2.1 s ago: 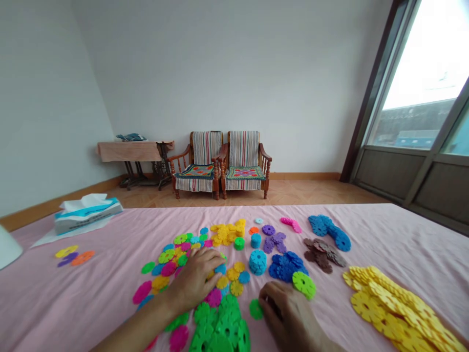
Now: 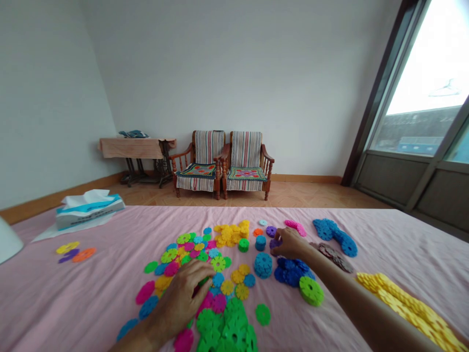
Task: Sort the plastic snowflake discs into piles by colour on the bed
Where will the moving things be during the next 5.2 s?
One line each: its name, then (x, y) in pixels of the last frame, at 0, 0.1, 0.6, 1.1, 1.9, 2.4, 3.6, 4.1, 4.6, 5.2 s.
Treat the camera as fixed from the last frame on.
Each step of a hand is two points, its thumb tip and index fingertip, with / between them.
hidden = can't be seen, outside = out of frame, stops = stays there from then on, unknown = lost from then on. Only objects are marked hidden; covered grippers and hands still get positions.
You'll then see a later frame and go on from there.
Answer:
bunch of purple snowflake discs: (276, 243) (276, 245) (274, 242) (271, 243) (271, 244) (277, 226) (273, 218) stops
purple snowflake disc: (288, 252) (288, 252) (288, 252) (288, 252) (288, 252) (288, 252) (288, 252) (284, 252) (282, 250) (278, 215)
right hand: (272, 245)/(276, 240) (274, 243)/(276, 239) (273, 242)/(275, 240) (270, 242)/(270, 238) (277, 252)/(265, 244) (275, 232)/(272, 225) (281, 244)/(291, 242) (279, 256)/(286, 253) (277, 250)/(278, 249) (272, 215)/(274, 214)

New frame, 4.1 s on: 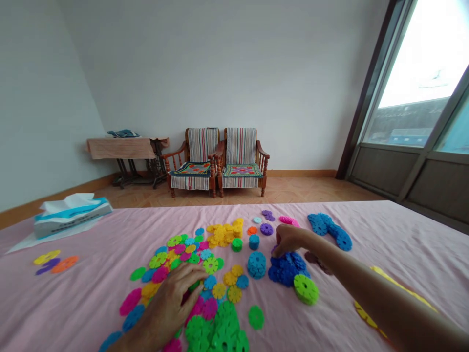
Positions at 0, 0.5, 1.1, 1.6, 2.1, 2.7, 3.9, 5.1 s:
purple snowflake disc: (277, 251) (276, 249) (272, 212) stops
left hand: (203, 286)/(211, 280) (203, 285)/(211, 280) (203, 286)/(211, 281) (203, 287)/(211, 281) (203, 286)/(211, 279) (203, 286)/(211, 280) (188, 244)/(194, 242) (197, 258)/(201, 265)
right hand: (273, 254)/(281, 251) (271, 249)/(272, 247) (266, 212)/(268, 211) (267, 206)/(268, 203) (276, 207)/(277, 204) (291, 223)/(293, 218) (266, 311)/(259, 315) (264, 315)/(259, 323)

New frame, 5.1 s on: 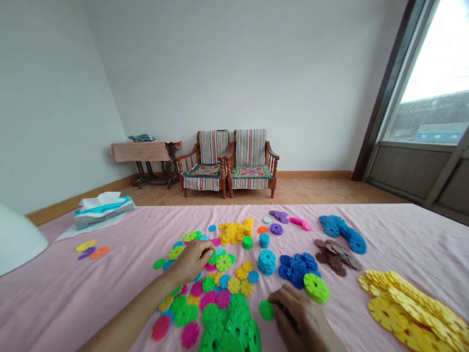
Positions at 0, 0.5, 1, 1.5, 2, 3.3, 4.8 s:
small green snowflake discs: hidden hidden (206, 253) (203, 250) (207, 247) (244, 251) (245, 251)
left hand: (211, 252)/(214, 259) (204, 252)/(212, 253) (205, 257)/(208, 256) (201, 257)/(208, 250) (206, 253)/(209, 249) (237, 252)/(242, 244) (243, 266)/(246, 276)

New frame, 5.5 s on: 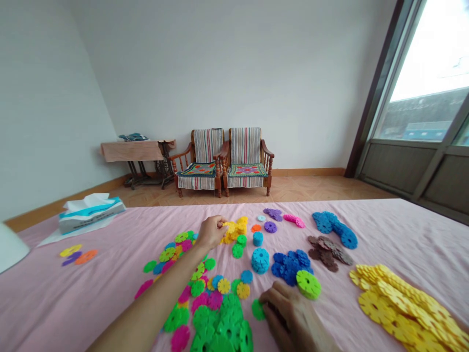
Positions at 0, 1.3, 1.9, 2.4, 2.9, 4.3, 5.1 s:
few small yellow snowflake discs: (243, 290) (241, 288) (234, 259) (223, 224) hidden hidden hidden
small yellow snowflake disc: hidden hidden (213, 282) (213, 282) (214, 282) hidden (208, 266)
left hand: (226, 227)/(229, 226) (238, 297)/(256, 293) (238, 264)/(234, 259) (225, 223)/(226, 224) (209, 290)/(215, 281) (185, 303)/(192, 291) (207, 270)/(202, 263)

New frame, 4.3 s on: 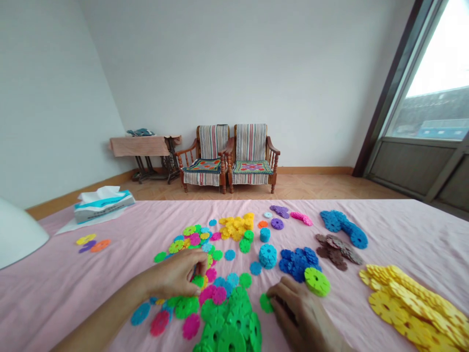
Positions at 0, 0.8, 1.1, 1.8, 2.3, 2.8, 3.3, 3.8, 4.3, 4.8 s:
small yellow snowflake disc: hidden (217, 258) (231, 226) hidden hidden hidden hidden hidden hidden hidden
pile of small yellow snowflake discs: (237, 226) (237, 226) (237, 226) (237, 226) (237, 226) (242, 225) (244, 222) (248, 217) stops
left hand: (195, 292)/(202, 281) (216, 262)/(211, 255) (236, 224)/(232, 223) (204, 261)/(205, 263) (235, 254)/(241, 251) (232, 242)/(241, 224) (242, 234)/(247, 214) (243, 234)/(257, 228) (246, 227)/(255, 220) (250, 220)/(254, 212)

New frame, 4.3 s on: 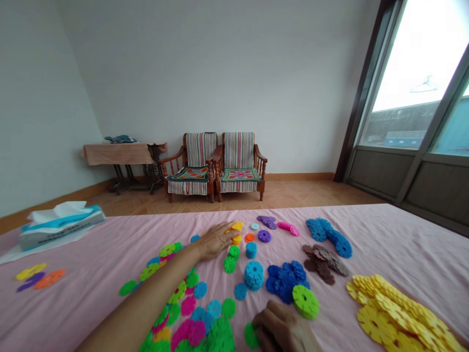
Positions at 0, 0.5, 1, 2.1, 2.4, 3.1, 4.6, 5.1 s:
pile of small yellow snowflake discs: (234, 232) (237, 232) (237, 230) (239, 226) (230, 230) (229, 230) (223, 225) (223, 225)
left hand: (232, 243)/(242, 234) (236, 234)/(241, 224) (239, 245)/(243, 227) (237, 234)/(242, 224) (219, 219)/(223, 211) (219, 241)/(214, 237) unknown

